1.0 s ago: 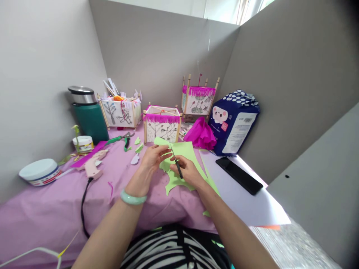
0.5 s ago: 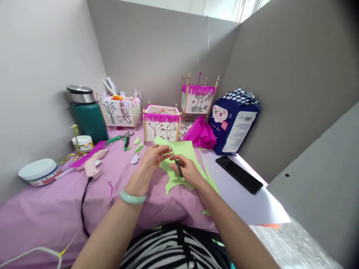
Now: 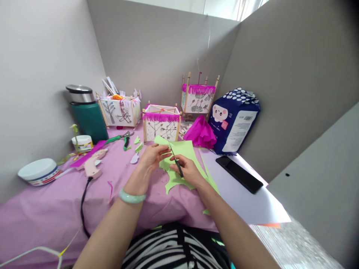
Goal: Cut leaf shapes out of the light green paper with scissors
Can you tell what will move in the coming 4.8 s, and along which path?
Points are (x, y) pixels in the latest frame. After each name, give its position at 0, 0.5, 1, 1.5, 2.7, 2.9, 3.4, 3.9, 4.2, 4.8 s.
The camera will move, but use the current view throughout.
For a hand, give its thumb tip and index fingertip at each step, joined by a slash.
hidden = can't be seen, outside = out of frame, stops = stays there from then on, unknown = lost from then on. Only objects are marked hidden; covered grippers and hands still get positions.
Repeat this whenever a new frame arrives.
right hand: (170, 166)/(171, 162) (170, 167)/(171, 162) (169, 168)/(170, 163) (169, 168)/(171, 163) (169, 167)/(171, 163) (169, 167)/(171, 163) (169, 166)/(171, 163) (170, 165)/(172, 162) (175, 165)/(179, 153) (178, 146)/(176, 150)

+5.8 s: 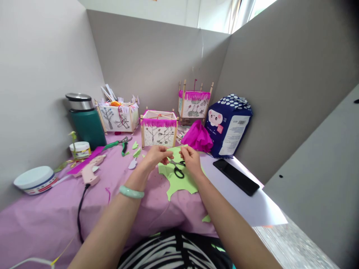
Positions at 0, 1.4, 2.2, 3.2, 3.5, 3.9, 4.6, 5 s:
left hand: (175, 152)/(170, 154) (180, 153)/(176, 153) (175, 150)/(171, 152) (176, 153)/(172, 153) (169, 144)/(166, 147) (173, 148)/(170, 148) (175, 151)/(173, 152) (177, 154)/(174, 152)
right hand: (182, 147)/(180, 154) (176, 152)/(177, 152) (176, 152)/(179, 158) (176, 153)/(178, 157) (176, 153)/(179, 158) (177, 152)/(180, 157) stops

